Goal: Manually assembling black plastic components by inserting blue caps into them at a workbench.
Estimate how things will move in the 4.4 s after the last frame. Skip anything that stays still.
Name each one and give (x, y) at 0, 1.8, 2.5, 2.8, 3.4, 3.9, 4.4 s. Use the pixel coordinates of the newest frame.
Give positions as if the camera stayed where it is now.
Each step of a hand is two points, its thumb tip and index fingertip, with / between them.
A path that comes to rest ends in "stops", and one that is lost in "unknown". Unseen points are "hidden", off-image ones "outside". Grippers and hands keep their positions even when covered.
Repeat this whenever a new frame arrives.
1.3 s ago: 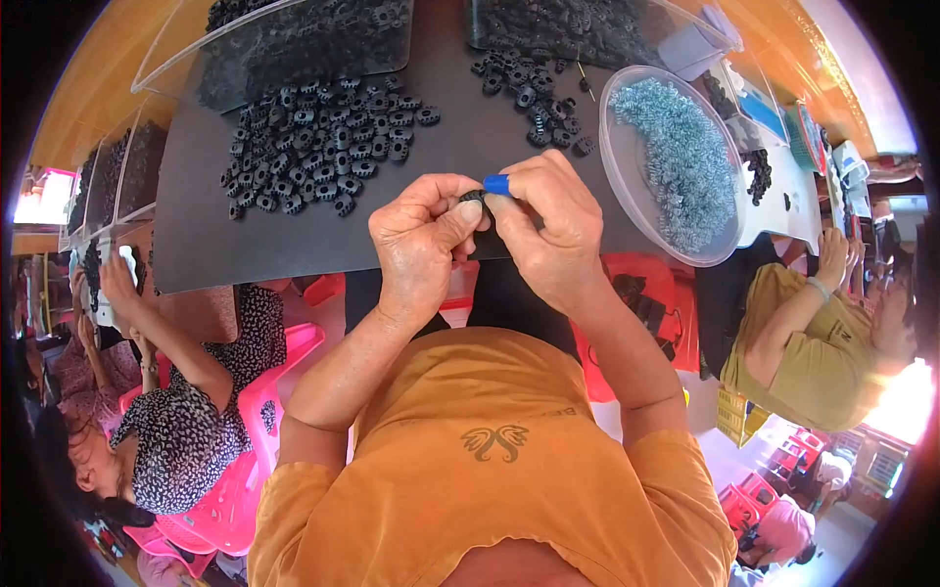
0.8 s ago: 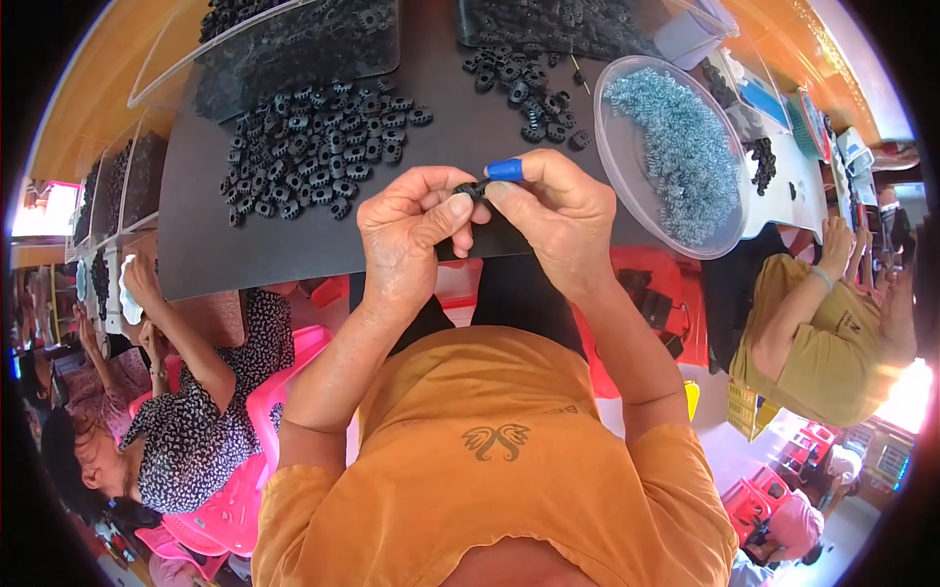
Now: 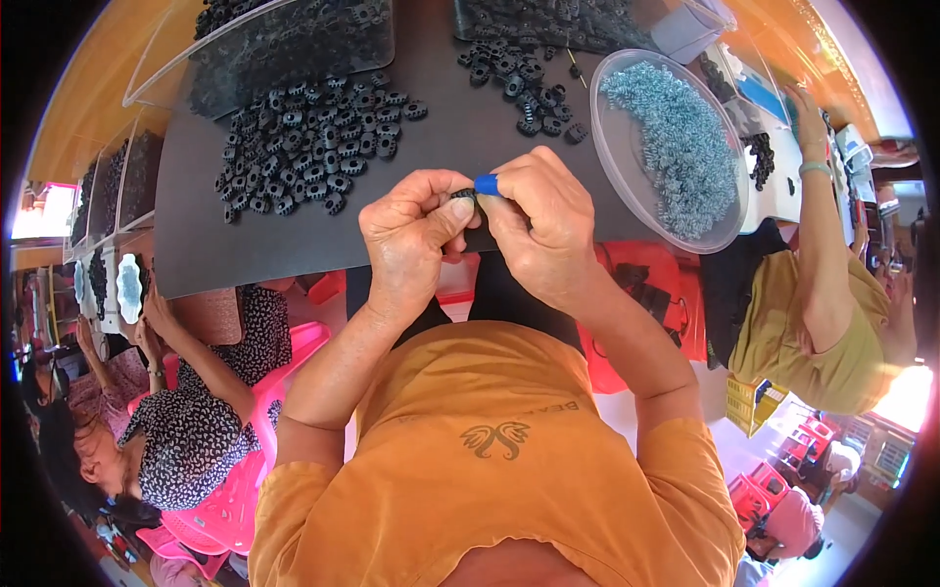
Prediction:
black plastic ring: (529, 128) (529, 128) (529, 128) (529, 128) (504, 133) (486, 143) (494, 150)
left hand: (467, 196)/(468, 187) (482, 204)/(491, 186) (491, 77)/(495, 68) outside (499, 147)/(501, 126) (479, 159)/(487, 137) (493, 167)/(500, 138)
right hand: (491, 195)/(502, 196) (542, 184)/(545, 162) (526, 189)/(527, 173) (520, 187)/(523, 171) (515, 194)/(517, 180) (524, 152)/(531, 131) (509, 148)/(512, 137)

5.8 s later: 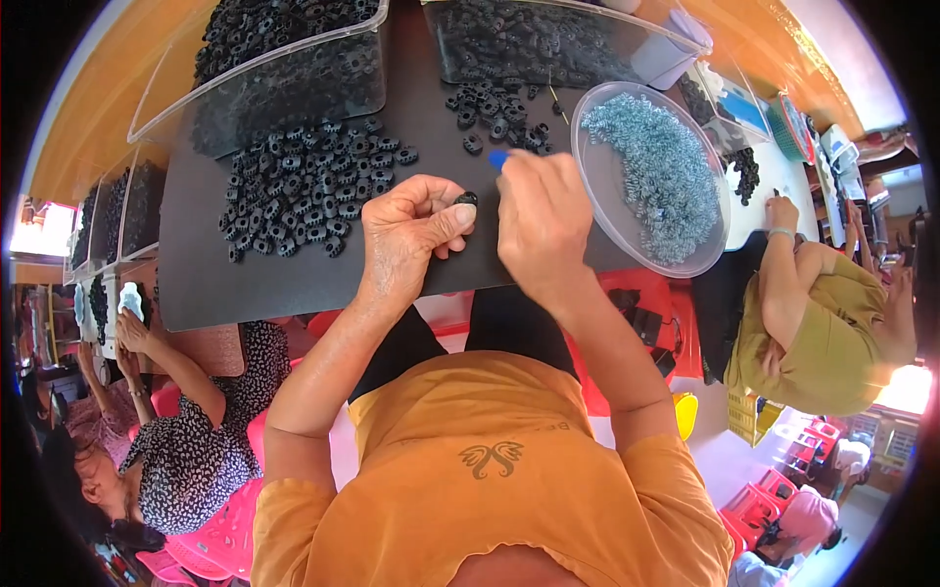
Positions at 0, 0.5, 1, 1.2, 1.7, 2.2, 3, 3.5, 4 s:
right hand: (507, 189)/(505, 166) (523, 148)/(515, 136) (515, 159)/(509, 153) (506, 159)/(505, 150) (494, 175)/(491, 165) (493, 187)/(481, 176) (485, 199)/(483, 190) (481, 202)/(480, 196) (484, 209)/(480, 195)

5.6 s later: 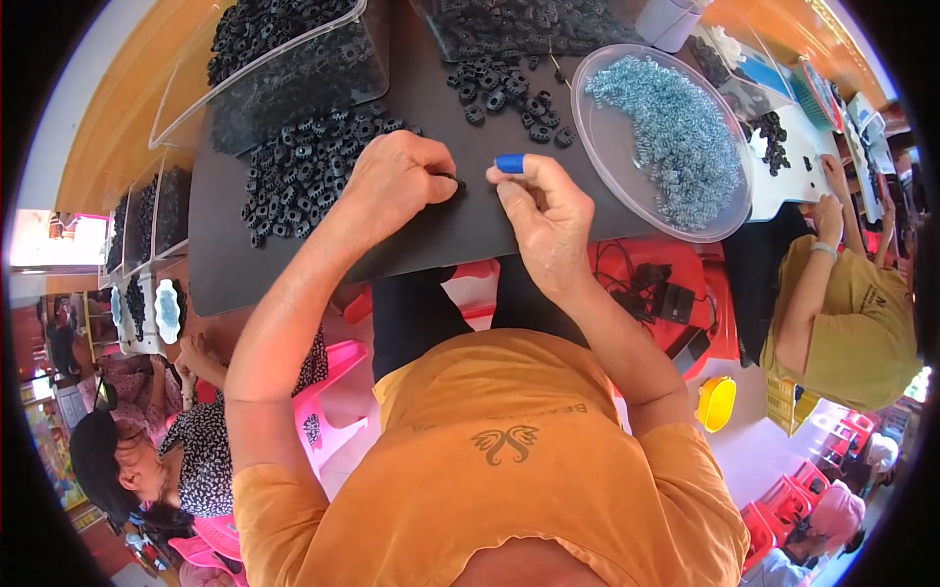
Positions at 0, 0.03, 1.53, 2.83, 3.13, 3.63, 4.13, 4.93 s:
black plastic ring: (474, 114) (474, 114) (474, 114) hidden hidden (468, 162) (475, 187) (473, 189)
left hand: (449, 183)/(445, 175) (449, 183)/(445, 173) outside (495, 140)/(525, 114) (481, 146)/(497, 125) (473, 176)/(479, 163) (477, 195)/(483, 178) (478, 197)/(480, 180)
right hand: (502, 189)/(502, 170) (503, 191)/(505, 172) (517, 195)/(516, 188) (513, 196)/(510, 192) (511, 199)/(507, 192) (538, 175)/(534, 164) (655, 167)/(660, 162) (623, 162)/(624, 156)

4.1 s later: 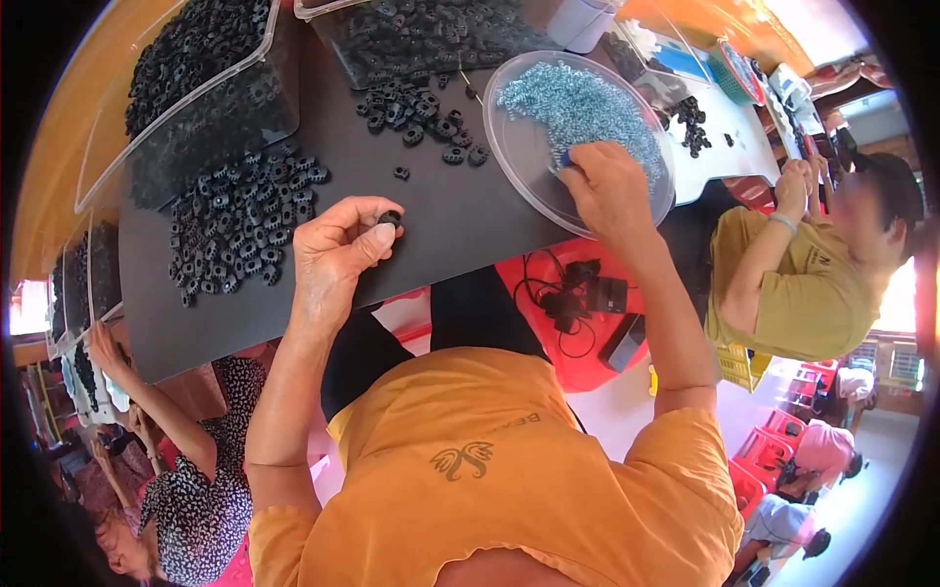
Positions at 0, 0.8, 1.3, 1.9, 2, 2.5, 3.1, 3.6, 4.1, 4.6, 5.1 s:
black plastic ring: (389, 220) (389, 223) (389, 221) (384, 217) (385, 214) (379, 210) (364, 211) (367, 211) (373, 211) (382, 217) (383, 218)
small black plastic insert: (401, 173) (401, 173) (401, 173) (401, 173) (401, 173) (401, 173) (401, 173) (399, 183) (397, 194) (394, 208) (395, 211)
left hand: (393, 228)/(396, 209) (394, 230)/(394, 212) (394, 228)/(396, 210) (390, 226)/(389, 209) (388, 218)/(390, 206) (385, 215)/(387, 202) (366, 216)/(369, 200) (370, 217)/(373, 201) (376, 219)/(378, 200) (383, 223)/(384, 208) (384, 223)/(384, 207)
right hand: (571, 170)/(575, 164) (537, 170)/(538, 164) (547, 161)/(543, 148) (405, 187)/(401, 173) (403, 195)/(396, 177) (397, 215)/(397, 198) (417, 166)/(409, 151) (417, 189)/(414, 180) (408, 192)/(404, 179) (401, 205)/(402, 194) (408, 209)/(399, 198)

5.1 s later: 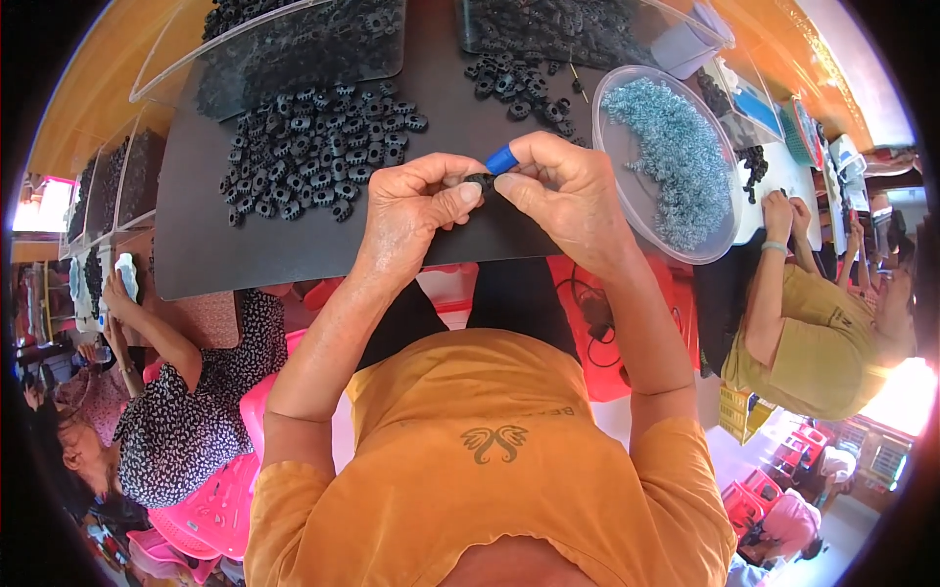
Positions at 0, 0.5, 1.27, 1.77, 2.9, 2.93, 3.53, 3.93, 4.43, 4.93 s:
left hand: (481, 187)/(482, 172) (483, 188)/(481, 176) (475, 191)/(480, 178) (462, 173)/(458, 164) outside outside (566, 103)/(563, 92) (572, 110)/(577, 93) (526, 100)/(539, 92) (689, 237)/(730, 209)
right hand: (507, 180)/(500, 167) (501, 182)/(509, 176) (502, 180)/(507, 175) (520, 176)/(525, 159) (528, 179)/(523, 167) (527, 179)/(522, 167) (524, 184)/(522, 173) (525, 185)/(524, 174) (523, 188)/(525, 177) (541, 180)/(537, 168)

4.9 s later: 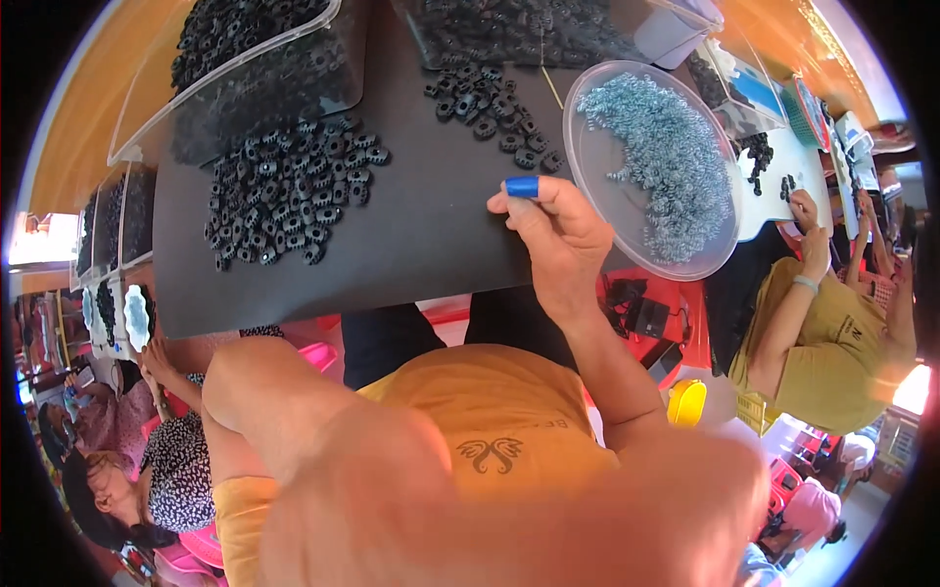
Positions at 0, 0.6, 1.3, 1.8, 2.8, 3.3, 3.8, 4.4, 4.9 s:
black plastic ring: hidden hidden (447, 177) (453, 179) (445, 207) (427, 216) (429, 226) (420, 232) (415, 240)
left hand: (623, 334)/(685, 293) (529, 184)/(544, 146) (419, 177)/(431, 144) (450, 189)/(444, 167) (447, 211)/(449, 207) (434, 222)/(430, 206) (436, 235)/(430, 221) (430, 243)/(423, 226) (425, 250)/(416, 229)
right hand: (503, 209)/(497, 196) (495, 238)/(484, 238) (496, 232)/(486, 233) (507, 230)/(496, 219) (478, 225)/(474, 207) (478, 180)/(495, 138) (487, 162)/(491, 125) (462, 167)/(461, 135) (426, 161)/(423, 121)

